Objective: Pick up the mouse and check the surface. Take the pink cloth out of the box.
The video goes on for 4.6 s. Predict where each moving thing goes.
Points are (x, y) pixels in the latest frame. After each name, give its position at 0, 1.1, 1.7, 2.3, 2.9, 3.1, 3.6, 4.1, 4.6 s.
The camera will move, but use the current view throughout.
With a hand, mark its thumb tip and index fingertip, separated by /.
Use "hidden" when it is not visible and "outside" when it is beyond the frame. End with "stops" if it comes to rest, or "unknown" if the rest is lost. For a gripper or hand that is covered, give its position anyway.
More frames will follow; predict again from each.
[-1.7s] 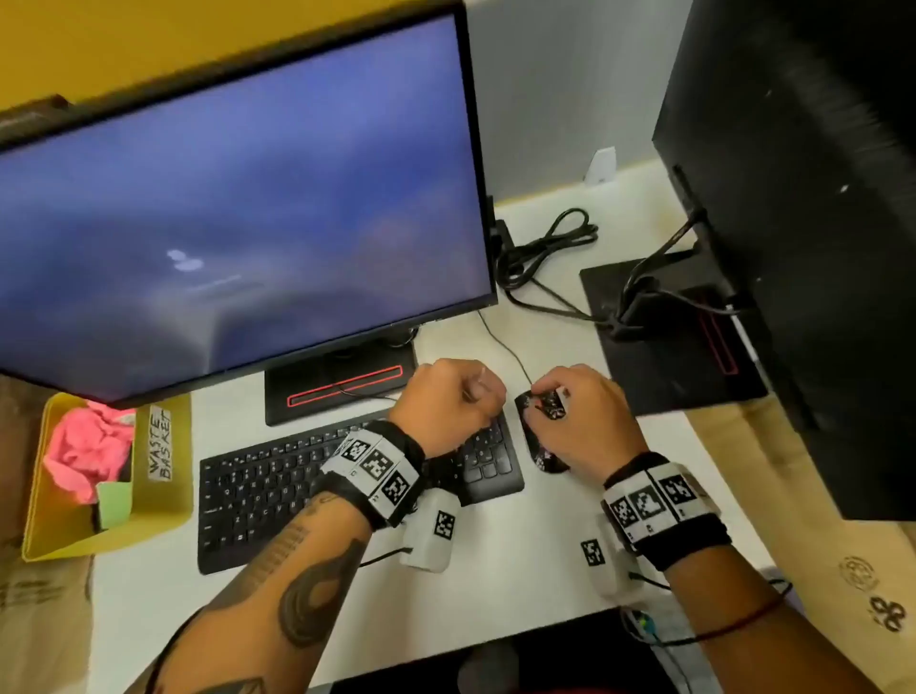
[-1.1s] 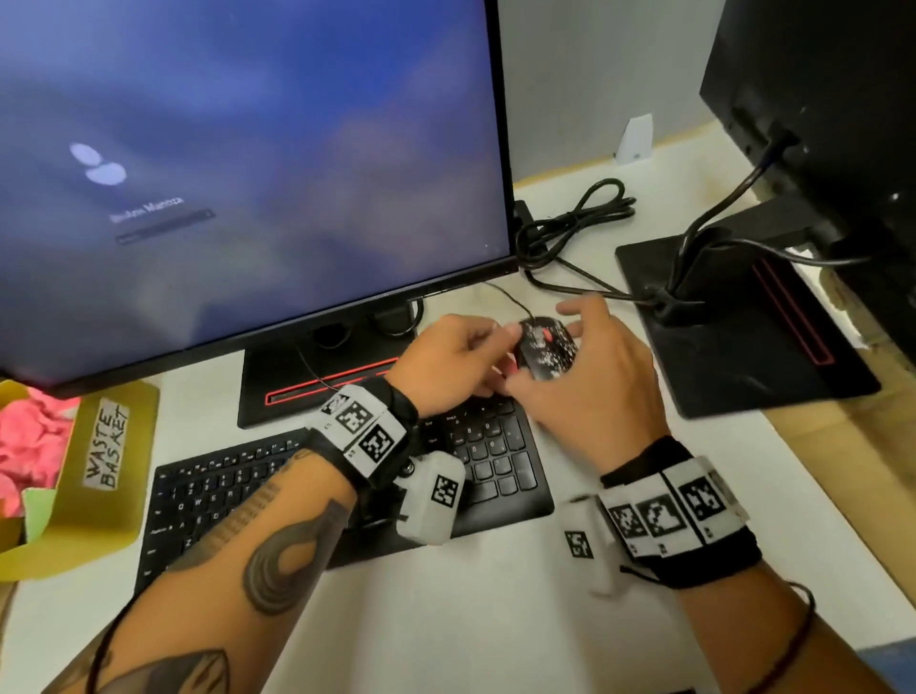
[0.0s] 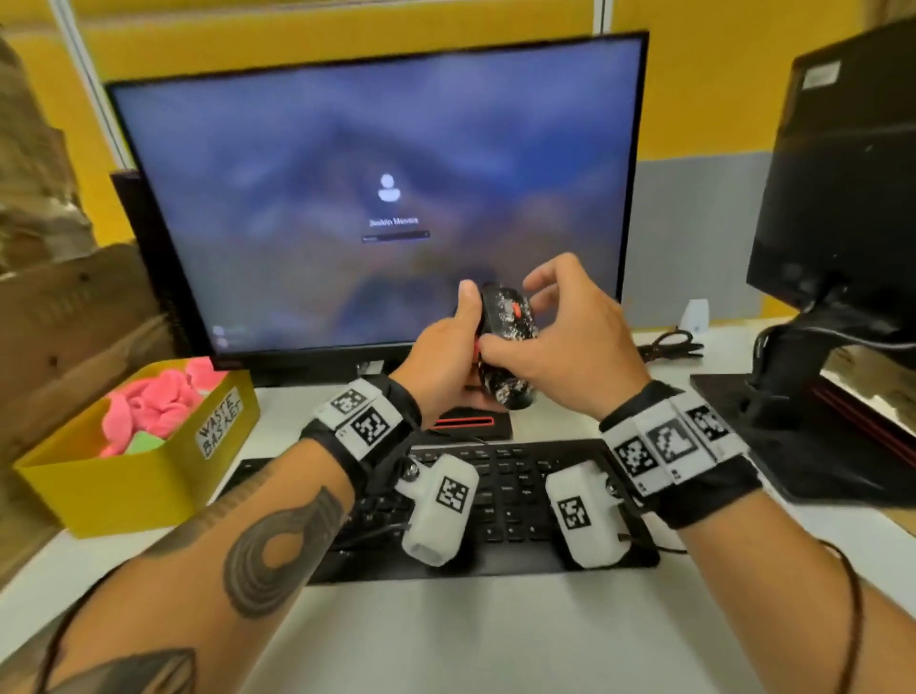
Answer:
black wired mouse: (507, 343) (312, 388) (360, 391) (390, 388) (333, 384) (341, 387) (339, 387) (341, 391) (352, 386)
pink cloth: (157, 402) (157, 402) (157, 402) (157, 402) (157, 402) (157, 402) (183, 390) (164, 393) (131, 362)
left hand: (474, 278)/(524, 330) (253, 330)/(360, 362) (323, 357)/(374, 381) (185, 354)/(196, 372) (166, 398)/(159, 421) (161, 407)/(138, 402) (154, 412)/(137, 417) (155, 392)/(124, 393) (79, 277)/(76, 308)
right hand: (483, 341)/(528, 294) (363, 341)/(361, 359) (395, 342)/(337, 379) (410, 366)/(366, 377) (355, 360)/(309, 375) (363, 364)/(318, 378) (361, 363)/(315, 378) (362, 369)/(318, 382) (374, 361)/(328, 377)

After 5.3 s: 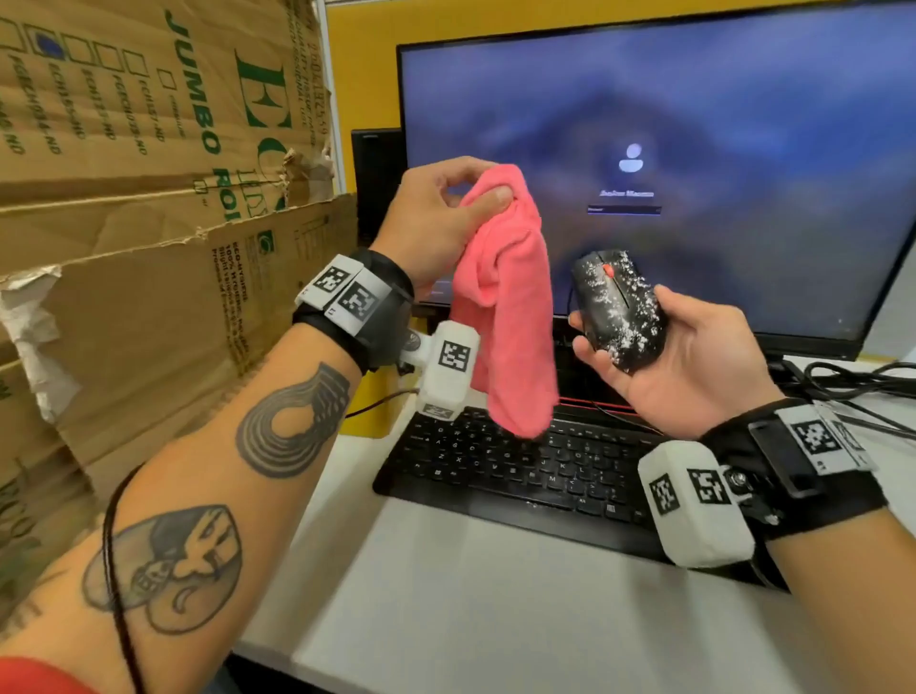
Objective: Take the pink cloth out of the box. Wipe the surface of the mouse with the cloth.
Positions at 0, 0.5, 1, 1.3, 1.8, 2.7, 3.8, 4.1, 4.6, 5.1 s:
black wired mouse: (618, 309) (682, 323) (630, 342) (612, 350) (600, 354) (576, 352) (577, 339) (568, 350) (585, 369) (588, 365)
pink cloth: (508, 301) (656, 413) (641, 433) (639, 448) (672, 424) (698, 414) (689, 366) (642, 388) (649, 402) (654, 393)
left hand: (506, 197)/(509, 184) (587, 324)/(612, 326) (576, 293)/(652, 313) (558, 279)/(637, 318) (557, 277)/(619, 319) (528, 275)/(605, 331) (542, 279)/(599, 311) (545, 293)/(616, 312) (553, 280)/(614, 317) (582, 294)/(637, 320)
right hand: (652, 286)/(595, 287) (716, 302)/(646, 303) (666, 321)/(600, 323) (640, 323)/(601, 310) (635, 364)/(641, 342) (680, 324)/(678, 329) (748, 326)/(712, 308) (610, 378)/(595, 331) (607, 375)/(608, 342) (657, 327)/(619, 323)

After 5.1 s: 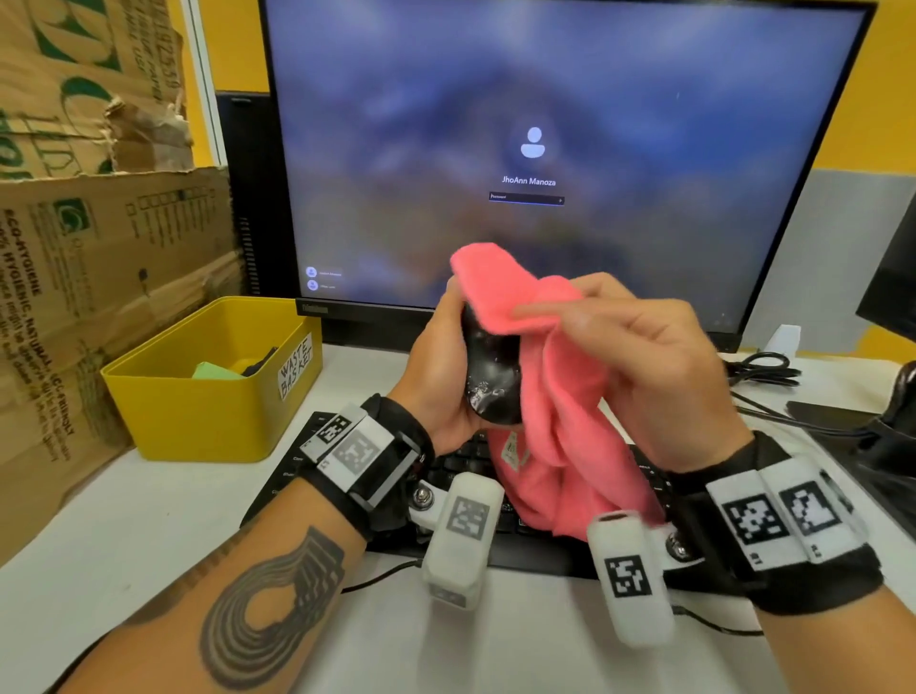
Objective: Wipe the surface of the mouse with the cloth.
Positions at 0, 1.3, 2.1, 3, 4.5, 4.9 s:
black wired mouse: (492, 366) (521, 391) (526, 388) (501, 364) (510, 386) (503, 394)
pink cloth: (558, 401) (593, 420) (604, 401) (595, 408) (587, 424) (573, 433)
left hand: (483, 288)/(541, 316) (543, 304)/(570, 363) (536, 292)/(585, 387) (489, 282)/(562, 366) (504, 310)/(544, 333) (497, 320)/(539, 341)
right hand: (561, 322)/(521, 318) (566, 344)/(543, 313) (588, 308)/(590, 303) (590, 327)/(584, 304) (552, 324)/(554, 310) (524, 362)/(517, 352)

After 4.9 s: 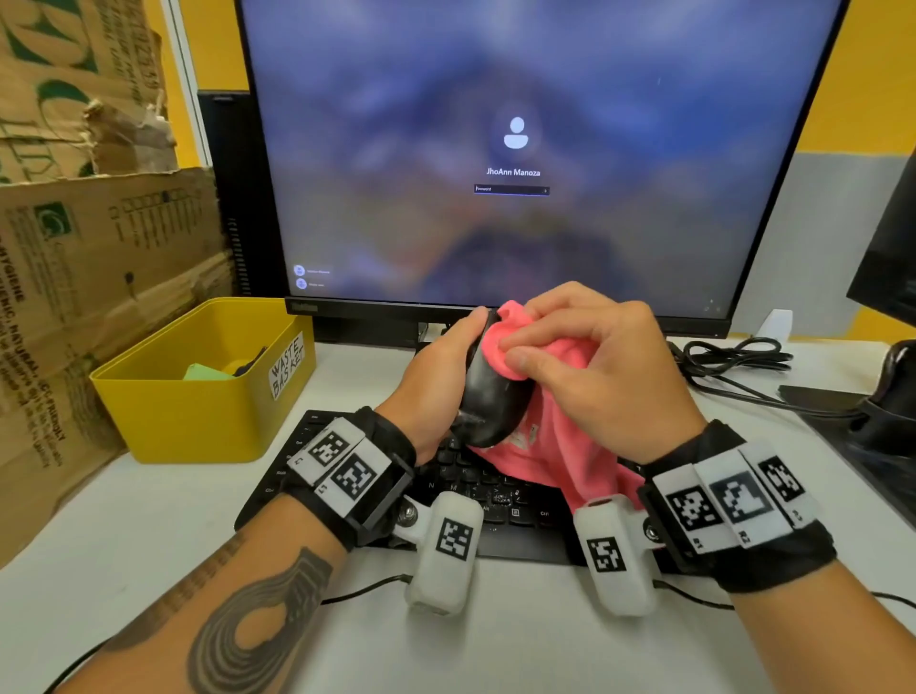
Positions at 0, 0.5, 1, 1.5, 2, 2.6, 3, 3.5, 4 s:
black wired mouse: (492, 386) (488, 387) (491, 388) (489, 362) (484, 361) (486, 363) (470, 333) (477, 347) (480, 355)
pink cloth: (561, 422) (555, 423) (554, 424) (577, 391) (560, 403) (562, 421) (531, 426) (570, 414) (578, 406)
left hand: (484, 312)/(527, 333) (487, 312)/(534, 338) (489, 312)/(530, 336) (472, 297)/(514, 324) (463, 302)/(519, 331) (474, 305)/(529, 325) (474, 309)/(534, 332) (486, 284)/(502, 342) (508, 319)/(503, 319)
right hand: (511, 353)/(504, 343) (508, 356)/(498, 347) (511, 352)/(503, 348) (586, 292)/(602, 252) (543, 327)/(546, 292) (521, 351)/(519, 321) (482, 402)/(468, 370) (556, 315)/(556, 297) (570, 304)/(567, 286)

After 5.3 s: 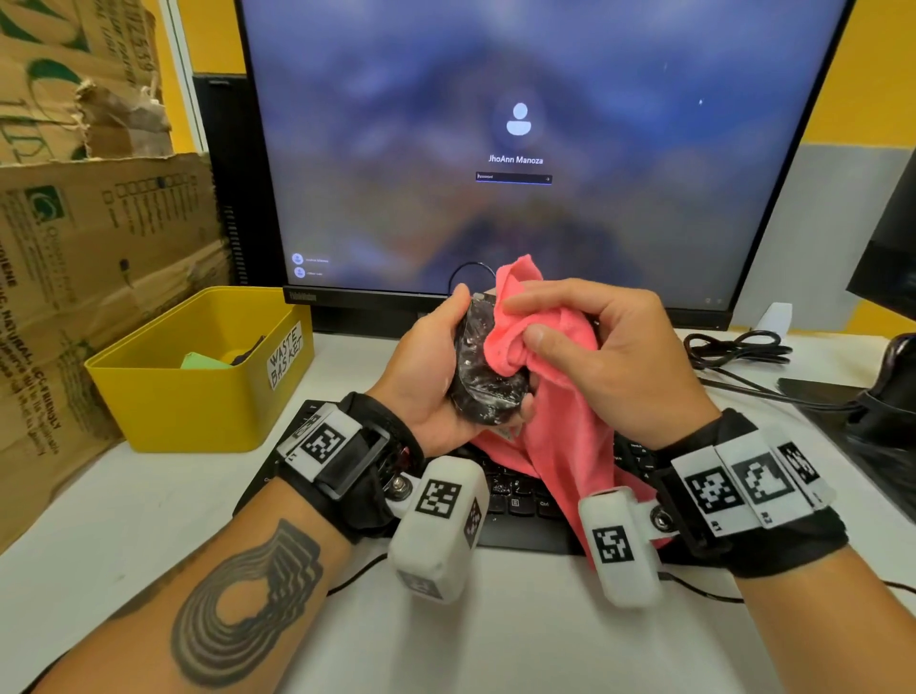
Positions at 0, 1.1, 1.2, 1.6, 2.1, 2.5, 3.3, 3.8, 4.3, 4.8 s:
black wired mouse: (487, 363) (485, 395) (493, 387) (495, 360) (488, 352) (454, 333) (492, 370) (493, 377) (495, 391) (480, 402)
pink cloth: (561, 408) (536, 391) (558, 409) (579, 411) (574, 410) (569, 417) (573, 355) (567, 390) (558, 398) (542, 392)
left hand: (472, 285)/(536, 302) (517, 314)/(554, 344) (517, 308)/(559, 349) (523, 280)/(549, 317) (529, 372)/(546, 309) (500, 334)/(497, 281) (491, 293)/(544, 326) (517, 307)/(547, 343) (531, 348)/(543, 354) (512, 338)/(536, 348)
right hand: (530, 334)/(513, 303) (508, 364)/(483, 353) (531, 350)/(510, 338) (565, 303)/(575, 296) (602, 376)/(543, 269) (575, 362)/(584, 368) (556, 318)/(554, 296) (548, 324)/(523, 296) (554, 355)/(509, 348) (537, 375)/(483, 365)

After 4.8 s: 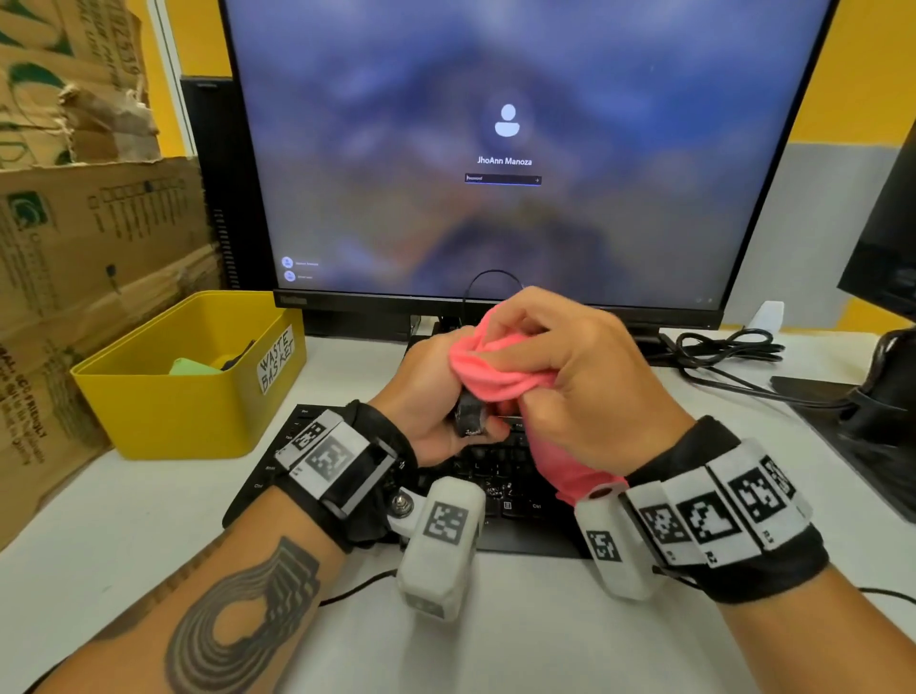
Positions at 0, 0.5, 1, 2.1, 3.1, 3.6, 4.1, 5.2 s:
black wired mouse: (471, 405) (476, 370) (474, 356) (480, 373) (495, 363) (488, 367) (489, 383) (477, 344)
pink cloth: (532, 393) (546, 391) (551, 389) (548, 391) (573, 385) (568, 404) (557, 406) (568, 397)
left hand: (503, 340)/(527, 350) (501, 304)/(531, 337) (489, 288)/(525, 320) (498, 298)/(523, 339) (487, 291)/(538, 336) (494, 293)/(534, 335) (508, 299)/(540, 348) (468, 265)/(522, 315)
right hand: (527, 377)/(473, 368) (537, 342)/(501, 316) (543, 329)/(509, 283) (533, 343)/(474, 294) (550, 317)/(547, 318) (544, 314)/(539, 305) (523, 315)/(521, 310) (554, 304)/(551, 311)

